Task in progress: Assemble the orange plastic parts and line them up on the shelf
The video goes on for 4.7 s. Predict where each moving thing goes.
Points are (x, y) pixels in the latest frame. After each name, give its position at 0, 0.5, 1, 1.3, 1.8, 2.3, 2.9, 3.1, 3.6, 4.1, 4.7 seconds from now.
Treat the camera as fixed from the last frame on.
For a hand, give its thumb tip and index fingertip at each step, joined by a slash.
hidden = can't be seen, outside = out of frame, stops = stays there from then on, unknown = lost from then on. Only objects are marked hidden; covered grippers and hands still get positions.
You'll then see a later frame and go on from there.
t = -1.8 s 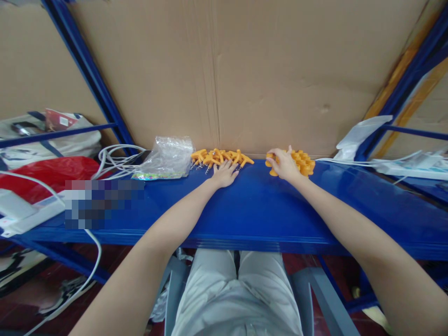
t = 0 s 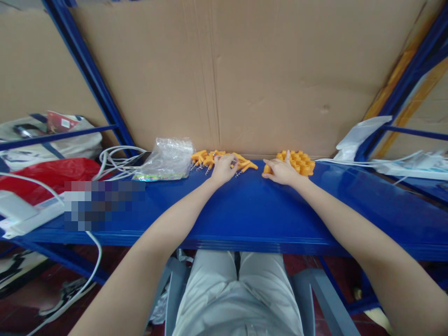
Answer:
orange T-handle corkscrew: (234, 164) (232, 175) (241, 173) (242, 172) (242, 172) (243, 170) (243, 170) (243, 171) (244, 165) stops
left hand: (235, 163)/(237, 164) (239, 157)/(238, 161) (243, 177)/(241, 177) (242, 176)/(240, 176) (244, 174)/(242, 176) (246, 172)/(243, 178) (243, 174)/(242, 176) (244, 174)/(243, 177) (245, 167)/(245, 166) (242, 168)/(247, 166) (240, 169)/(242, 162)
right hand: (264, 173)/(261, 161) (263, 173)/(262, 161) (264, 170)/(263, 162) (265, 169)/(263, 165) (265, 169)/(263, 164) (261, 173)/(262, 169) (267, 168)/(261, 163) (267, 168)/(261, 163) (259, 171)/(253, 164) stops

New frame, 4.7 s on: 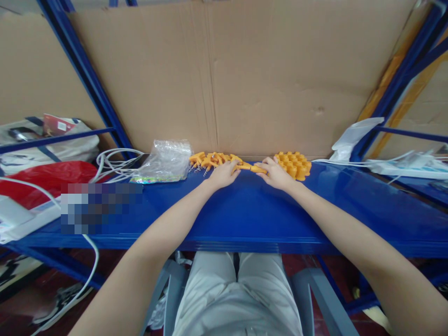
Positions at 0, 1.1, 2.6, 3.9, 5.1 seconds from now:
right hand: (256, 172)/(250, 166) (256, 175)/(247, 166) (259, 167)/(259, 167) (260, 160)/(260, 171) (254, 166)/(260, 171)

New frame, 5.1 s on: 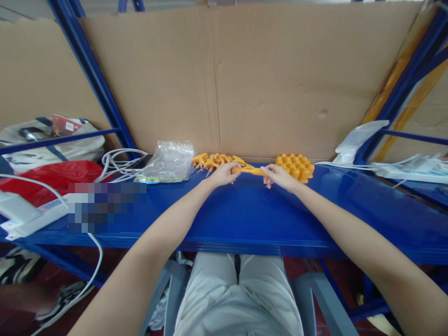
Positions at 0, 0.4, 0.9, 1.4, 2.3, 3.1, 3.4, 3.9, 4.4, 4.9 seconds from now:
right hand: (257, 168)/(262, 172) (257, 172)/(262, 168) (257, 162)/(263, 176) (257, 165)/(263, 173) (257, 169)/(262, 174) (254, 175)/(254, 169) (254, 175)/(253, 175) (257, 175)/(254, 170) (254, 175)/(254, 176) (254, 176)/(253, 176)

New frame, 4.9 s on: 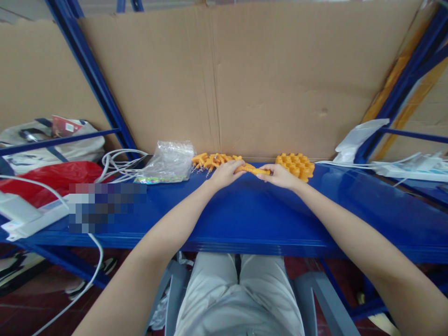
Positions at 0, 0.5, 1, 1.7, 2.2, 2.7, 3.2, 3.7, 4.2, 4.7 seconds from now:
orange plastic sleeve: (262, 172) (257, 173) (272, 162) (268, 167) stops
orange T-handle corkscrew: (244, 167) (241, 169) (259, 156) (261, 164) (265, 162) stops
orange T-handle corkscrew: hidden hidden hidden hidden (241, 164) (243, 159) (243, 167) (239, 149) (226, 157) (240, 161)
left hand: (244, 172)/(245, 166) (236, 172)/(242, 162) (237, 177)/(241, 170) (237, 175)/(239, 179) (232, 168)/(236, 167) (228, 162)/(234, 160) (231, 164)/(236, 165) (224, 158)/(228, 156) (218, 151)/(217, 151) (222, 152)/(224, 150)
right hand: (254, 175)/(253, 175) (254, 180)/(253, 172) (267, 166)/(265, 162) (267, 166)/(266, 166) (267, 173)/(264, 168) (271, 173)/(267, 167) (266, 171)/(265, 172) (268, 173)/(265, 171) stops

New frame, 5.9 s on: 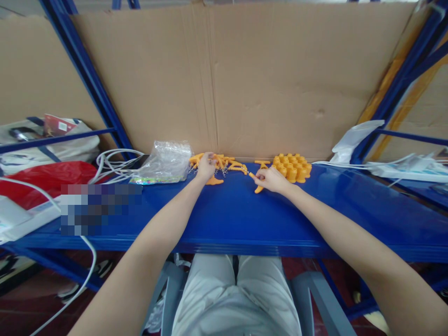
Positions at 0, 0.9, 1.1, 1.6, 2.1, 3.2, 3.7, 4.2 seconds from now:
orange T-handle corkscrew: (257, 183) (259, 175) (256, 175) (248, 179) (238, 176) (244, 178) (245, 177) (245, 170)
orange plastic sleeve: hidden hidden hidden hidden (275, 166) (268, 168) (265, 170) (258, 173)
left hand: (214, 160)/(214, 154) (223, 168)/(221, 171) (236, 165)/(234, 170) (248, 177)/(244, 180) (239, 172)/(236, 178) (243, 179)/(242, 182) (244, 179)/(242, 182) (241, 170)/(243, 169)
right hand: (253, 177)/(256, 183) (251, 166)/(258, 173) (252, 166)/(256, 173) (248, 173)/(249, 175) (272, 165)/(271, 164) (270, 172)/(261, 167) (268, 174)/(261, 168) (255, 175)/(249, 170)

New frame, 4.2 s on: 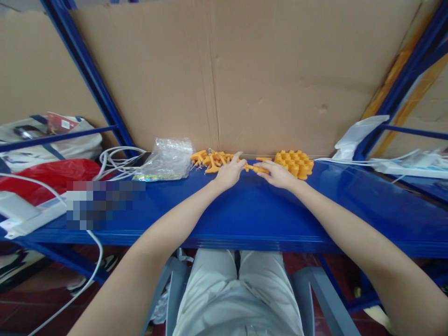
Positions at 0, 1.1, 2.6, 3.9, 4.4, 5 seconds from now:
orange T-handle corkscrew: (246, 167) (244, 169) (243, 167) (243, 167) (245, 159) (255, 159)
orange plastic sleeve: (260, 170) (257, 169) (257, 166) (257, 168) (262, 158) hidden
left hand: (242, 166)/(245, 166) (243, 170)/(244, 170) (242, 169)/(243, 168) (243, 169)/(243, 168) (239, 165)/(240, 154) (235, 172)/(236, 166)
right hand: (256, 172)/(250, 166) (261, 171)/(258, 162) (258, 168)/(259, 165) (260, 159)/(263, 173) (262, 156)/(267, 156) (258, 162)/(255, 163)

